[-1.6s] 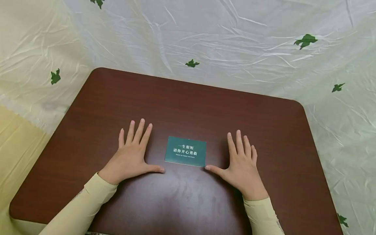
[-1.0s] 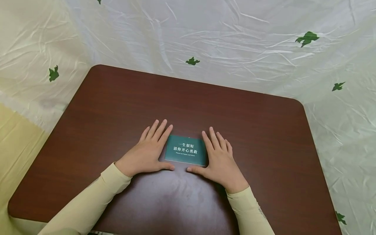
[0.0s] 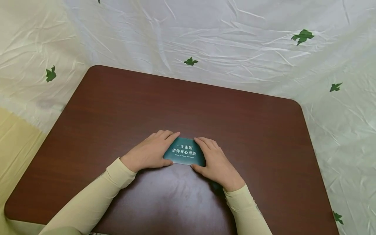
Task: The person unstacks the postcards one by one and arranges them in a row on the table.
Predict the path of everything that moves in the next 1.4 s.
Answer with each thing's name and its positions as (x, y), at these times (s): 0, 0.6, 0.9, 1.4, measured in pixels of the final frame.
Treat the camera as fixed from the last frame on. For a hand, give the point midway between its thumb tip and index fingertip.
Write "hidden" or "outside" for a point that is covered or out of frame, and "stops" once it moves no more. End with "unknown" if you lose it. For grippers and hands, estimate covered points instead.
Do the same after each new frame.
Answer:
green postcard with horizontal text 一生很短: (184, 151) (183, 153) (183, 153) (176, 143)
left hand: (183, 147) (181, 149) (182, 150) (174, 140)
right hand: (199, 151) (198, 155) (199, 155) (192, 145)

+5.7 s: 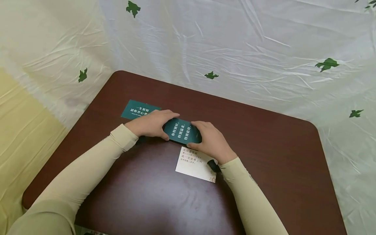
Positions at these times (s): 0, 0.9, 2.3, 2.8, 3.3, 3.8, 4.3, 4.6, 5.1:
green postcard with vertical text 你特别好: (182, 131) (175, 118) (182, 115) stops
white postcard with red text: (196, 164) (196, 164) (196, 164) (204, 161) (205, 154) (207, 140) (211, 128) stops
left hand: (182, 127) (174, 117) (195, 156) (197, 159) (199, 152) (202, 137) (207, 126) stops
right hand: (195, 134) (188, 122) (208, 161) (210, 165) (213, 159) (215, 143) (220, 132) stops

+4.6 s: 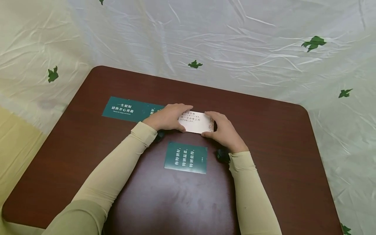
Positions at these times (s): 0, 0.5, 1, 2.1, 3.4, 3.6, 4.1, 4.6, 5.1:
white postcard with red text: (196, 122) (195, 122) (194, 122) (194, 121) (206, 119) stops
green postcard with vertical text 你特别好: (186, 157) (186, 157) (186, 157) (186, 157) (189, 159) (190, 159) (198, 150) (226, 135) (235, 129)
left hand: (196, 119) (195, 118) (195, 119) (195, 118) (184, 155) (185, 155) (194, 146) (220, 130) (230, 126)
right hand: (209, 124) (209, 124) (208, 124) (208, 124) (198, 158) (198, 158) (206, 149) (231, 135) (241, 130)

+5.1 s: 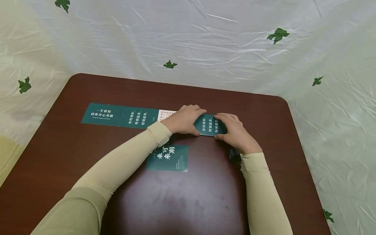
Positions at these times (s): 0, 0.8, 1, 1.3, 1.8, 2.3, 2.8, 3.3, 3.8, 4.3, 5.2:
green postcard with large text 未来可期: (167, 158) (167, 158) (167, 158) (167, 158) (167, 158) (167, 158) (164, 158) (163, 158) (166, 158) (185, 151) (246, 125)
left hand: (210, 123) (208, 121) (208, 121) (206, 120) (175, 138) (162, 155) (162, 155) (164, 157) (166, 156) (185, 149) (245, 124)
right hand: (220, 126) (220, 125) (219, 125) (218, 122) (194, 136) (181, 156) (180, 157) (180, 157) (179, 158) (196, 150) (255, 124)

